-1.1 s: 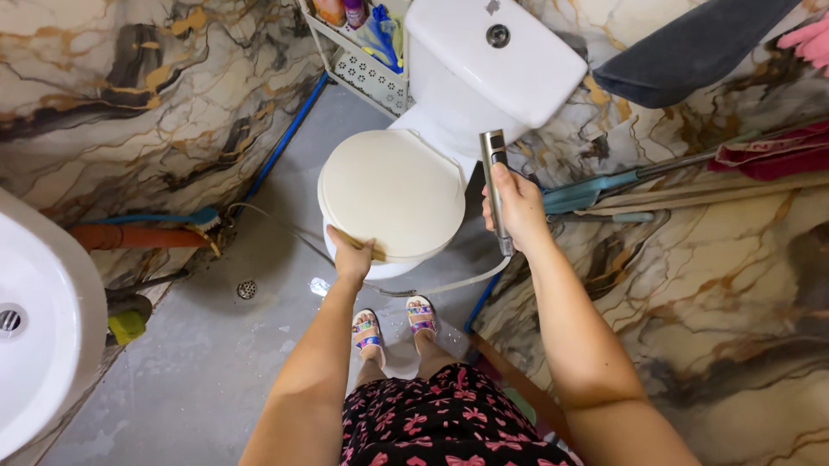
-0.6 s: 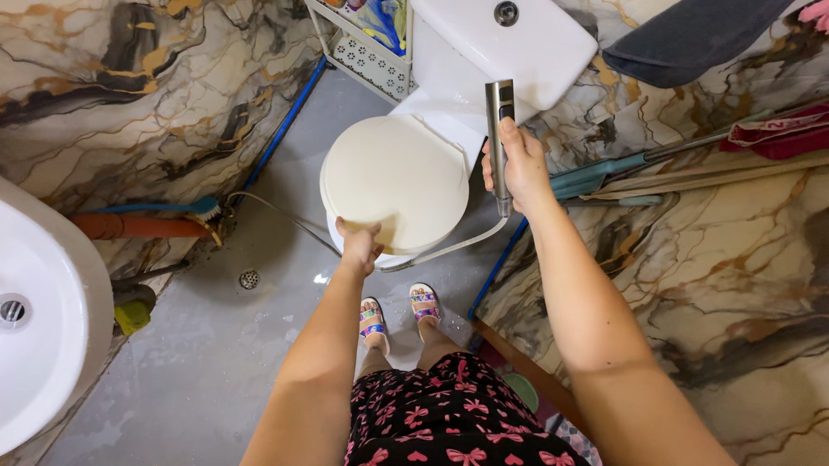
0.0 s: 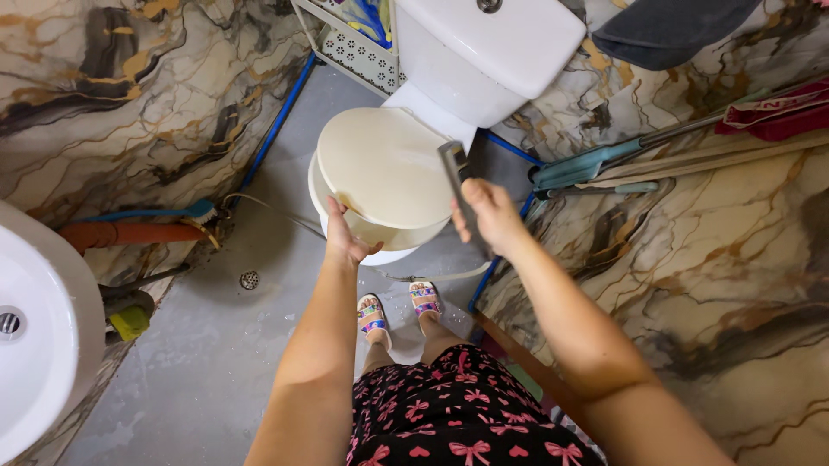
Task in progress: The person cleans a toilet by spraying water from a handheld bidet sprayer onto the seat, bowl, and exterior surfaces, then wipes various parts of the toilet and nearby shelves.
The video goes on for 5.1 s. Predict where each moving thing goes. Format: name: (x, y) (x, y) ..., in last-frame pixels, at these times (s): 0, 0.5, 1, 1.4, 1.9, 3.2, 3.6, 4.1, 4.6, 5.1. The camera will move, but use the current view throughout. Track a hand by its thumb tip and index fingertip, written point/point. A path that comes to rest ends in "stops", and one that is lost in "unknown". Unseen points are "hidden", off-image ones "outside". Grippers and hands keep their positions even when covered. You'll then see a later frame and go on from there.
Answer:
metal handheld bidet sprayer: (464, 194) (477, 205) (522, 174) (493, 174) (441, 205) (614, 228) (624, 198) (620, 200) (541, 254) (464, 309)
cream toilet lid: (387, 167) (422, 120) (462, 70) (432, 79) stops
cream toilet seat ring: (380, 194) (386, 142) (439, 75) (429, 80) stops
flexible gray bidet hose: (407, 278) (407, 278) (407, 278) (407, 278) (407, 278) (419, 290) (466, 263) (467, 275) (413, 352) (339, 450)
left hand: (326, 197)/(350, 199) (373, 114)/(395, 117) outside/(450, 23) (467, 57)/(483, 68) (396, 131)/(404, 132) (411, 299)/(400, 298) (465, 274)/(447, 274) (466, 286)/(451, 285) (417, 357)/(402, 358) (345, 442)/(338, 440)
right hand: (471, 180)/(458, 202) (479, 209)/(470, 219) (513, 174)/(516, 194) (483, 176)/(494, 191) (429, 218)/(454, 220) (644, 213)/(606, 224) (659, 191)/(618, 194) (653, 193)/(614, 199) (562, 240)/(534, 253) (474, 292)/(455, 311)

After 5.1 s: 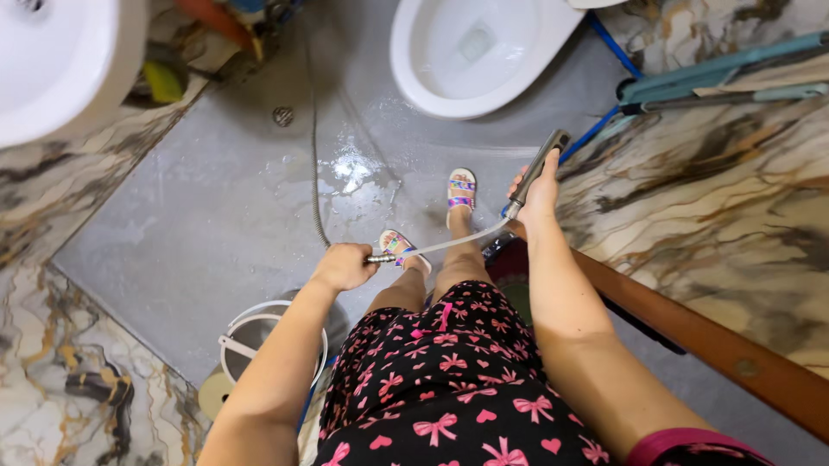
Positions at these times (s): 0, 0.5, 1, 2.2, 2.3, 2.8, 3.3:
metal handheld bidet sprayer: (539, 170) (408, 119) outside outside outside outside outside
flexible gray bidet hose: (377, 259) (289, 279) (244, 179) (326, 73) (313, 21) outside outside
left hand: (375, 265)/(366, 263) (313, 274)/(306, 272) (303, 184)/(288, 189) (337, 108)/(340, 104) (327, 37)/(333, 35) outside outside
right hand: (560, 151)/(526, 172) (421, 78)/(401, 122) outside outside outside outside outside

